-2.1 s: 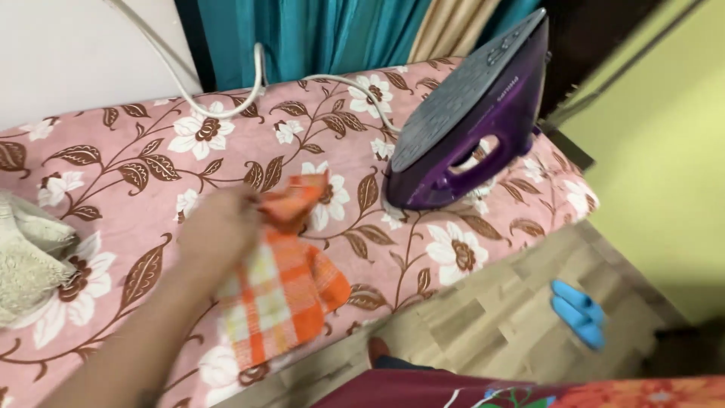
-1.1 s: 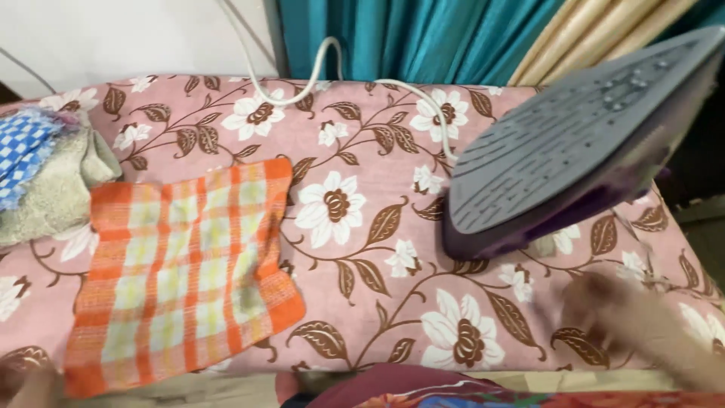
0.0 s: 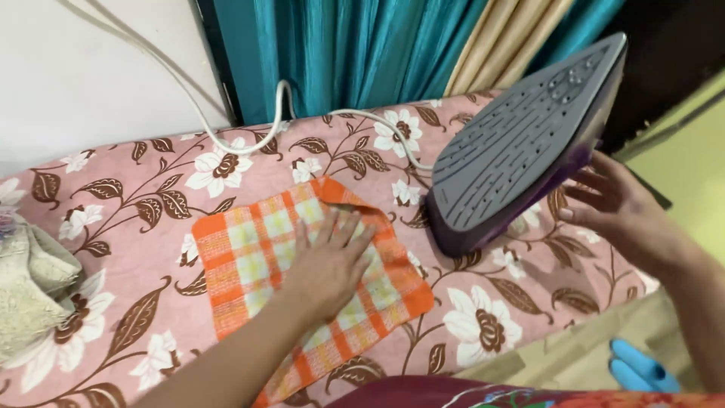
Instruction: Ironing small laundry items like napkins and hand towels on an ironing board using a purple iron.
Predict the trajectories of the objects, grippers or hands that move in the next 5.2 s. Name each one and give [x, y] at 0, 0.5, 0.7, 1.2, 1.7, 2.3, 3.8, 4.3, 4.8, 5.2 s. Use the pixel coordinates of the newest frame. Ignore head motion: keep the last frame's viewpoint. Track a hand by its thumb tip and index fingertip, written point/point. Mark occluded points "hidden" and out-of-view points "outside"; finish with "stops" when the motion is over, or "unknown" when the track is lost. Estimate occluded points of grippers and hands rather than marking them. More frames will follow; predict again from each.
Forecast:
orange plaid napkin: [304, 278] [318, 272] stops
purple iron: [527, 153] [456, 160] [387, 199] [347, 255] [354, 302] [458, 251] [401, 262] [377, 231] [321, 228] [450, 225]
left hand: [362, 252]/[364, 218] [415, 338]/[408, 306] [408, 340]/[405, 334] [166, 371]/[166, 364] [111, 298]/[132, 275] [307, 213]/[300, 181] [154, 332]/[141, 307] unknown
right hand: [563, 206]/[577, 156] [439, 163]/[408, 114] [369, 214]/[324, 187] [342, 277]/[282, 258] [339, 318]/[299, 292] [451, 266]/[407, 242] [386, 286]/[334, 272] [366, 249]/[312, 226] [294, 245]/[263, 222] [410, 248]/[374, 217]

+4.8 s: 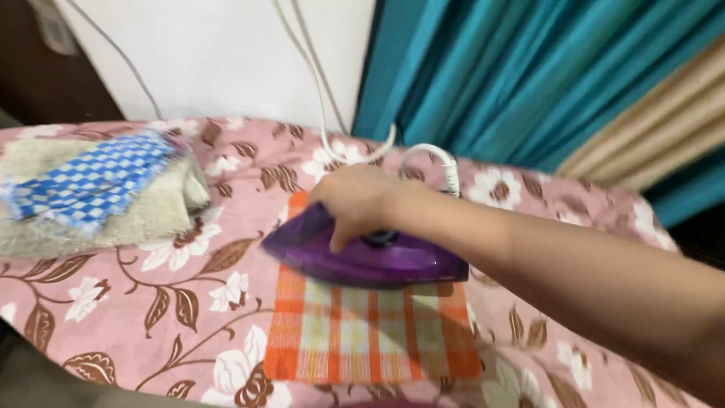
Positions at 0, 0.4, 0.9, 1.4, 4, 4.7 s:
orange plaid napkin: [368, 300] [368, 300] [368, 300] [357, 282] [364, 241] [364, 241]
purple iron: [368, 244] [494, 286] [563, 190] [688, 240] [642, 251] [395, 219]
left hand: [35, 51]/[67, 45] [345, 255]/[332, 221] [335, 269]/[319, 228] [285, 200]/[275, 185] [291, 263]/[272, 250] [267, 315]/[253, 304]
right hand: [341, 250]/[321, 220] [447, 293]/[420, 251] [567, 170]/[593, 120] [626, 323]/[656, 325] [656, 254]/[651, 208] [363, 213]/[354, 173]

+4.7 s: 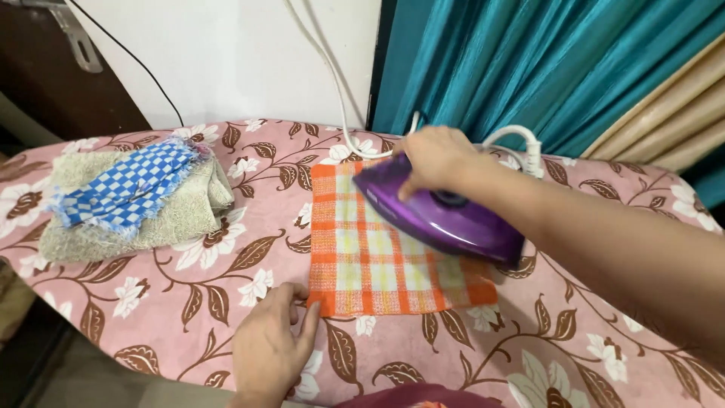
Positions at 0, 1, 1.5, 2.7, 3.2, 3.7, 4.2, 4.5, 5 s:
purple iron: [444, 213] [500, 274] [473, 189] [523, 226] [561, 278] [519, 207] [400, 188] [372, 203] [522, 289]
left hand: [316, 304]/[302, 294] [303, 298]/[293, 295] [308, 302]/[301, 297] [387, 217]/[377, 187] [400, 215]/[390, 178] [387, 242]/[377, 205] [303, 289]/[279, 248] [273, 283]/[240, 243] [302, 280]/[270, 237]
right hand: [406, 207]/[396, 169] [460, 266]/[437, 217] [436, 176]/[432, 139] [472, 208]/[473, 172] [500, 237]/[516, 204] [471, 188]/[471, 158] [367, 186]/[352, 146] [341, 209]/[321, 175] [484, 302]/[442, 247]

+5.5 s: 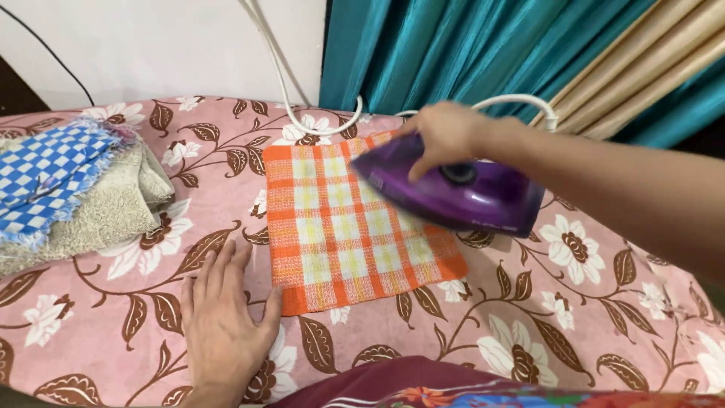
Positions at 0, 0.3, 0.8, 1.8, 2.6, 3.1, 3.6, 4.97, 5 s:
purple iron: [453, 184] [387, 195] [360, 219] [490, 264] [388, 278] [315, 188] [408, 268] [330, 246] [332, 259]
left hand: [278, 289]/[242, 246] [276, 290]/[240, 248] [242, 281]/[198, 247] [259, 282]/[230, 248] [250, 282]/[222, 242] [240, 278]/[212, 237] [238, 286]/[208, 246] [218, 284]/[183, 244] [219, 284]/[183, 243]
right hand: [416, 184]/[396, 146] [352, 200]/[328, 159] [331, 239]/[294, 205] [445, 265]/[410, 217] [340, 255]/[333, 209] [272, 173]/[280, 132] [372, 287]/[332, 244] [301, 258]/[268, 222] [306, 272]/[270, 237]

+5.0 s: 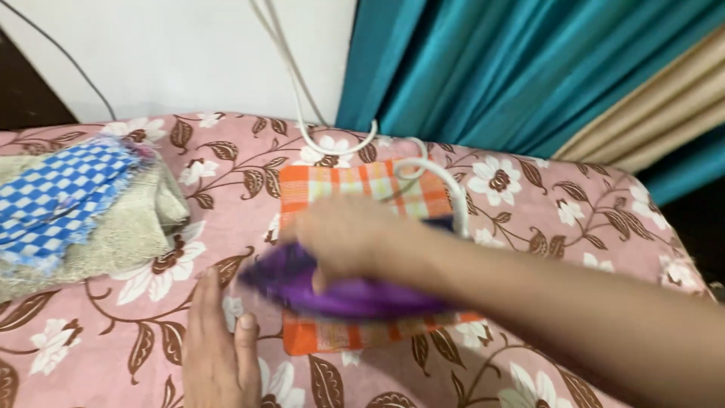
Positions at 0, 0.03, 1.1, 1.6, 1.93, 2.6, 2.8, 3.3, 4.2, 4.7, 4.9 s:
orange plaid napkin: [368, 249] [368, 249] [368, 249] [372, 259] [375, 315] [379, 287] [385, 290] [418, 310] stops
purple iron: [357, 275] [361, 290] [642, 181] [651, 203] [651, 203] [651, 203] [651, 203] [651, 203] [439, 295] [482, 316] [391, 297]
left hand: [244, 312]/[208, 271] [245, 313]/[208, 271] [302, 359]/[277, 289] [288, 354]/[290, 336] outside/[246, 393] [273, 254]/[268, 250] [275, 254]/[264, 241] [303, 308]/[283, 263] [244, 328]/[218, 295] [235, 314]/[205, 283] [231, 321]/[202, 287]
right hand: [327, 288]/[293, 249] [335, 303]/[297, 266] [646, 185]/[676, 176] [495, 333]/[487, 310] outside/[491, 396] [459, 234]/[455, 229] [462, 231]/[459, 223] [523, 314]/[533, 279] [385, 311]/[366, 275] [421, 334]/[381, 282] [326, 298]/[323, 260]

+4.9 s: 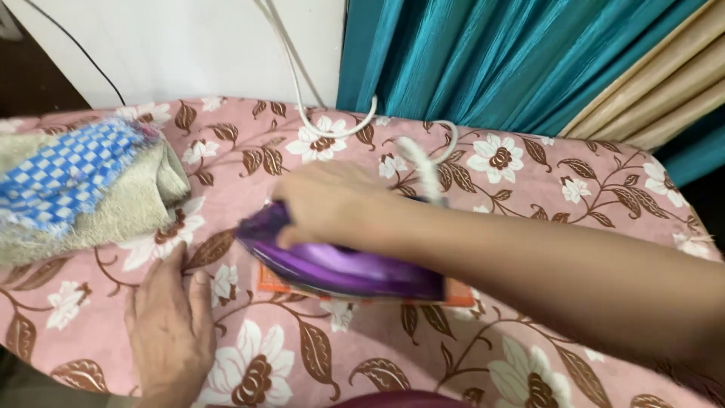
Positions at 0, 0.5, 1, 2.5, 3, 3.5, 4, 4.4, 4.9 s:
orange plaid napkin: [360, 266] [360, 266] [360, 266] [453, 283] [374, 301] [381, 264] [342, 250] [296, 238] [296, 238]
purple iron: [346, 252] [457, 209] [366, 236] [681, 268] [381, 270] [522, 302] [464, 284] [348, 261] [397, 300]
left hand: [203, 275]/[179, 245] [200, 288]/[175, 257] [199, 284]/[176, 253] [479, 308]/[458, 272] [218, 277]/[198, 244] [302, 221]/[288, 213] [269, 215]/[252, 208] [211, 229]/[203, 215] [184, 230]/[170, 204]
right hand: [287, 253]/[290, 220] [404, 206]/[387, 174] [319, 246]/[298, 202] [589, 245]/[576, 195] [324, 270]/[314, 231] [480, 326]/[432, 268] [414, 283]/[402, 225] [303, 257]/[300, 213] [359, 305]/[349, 257]

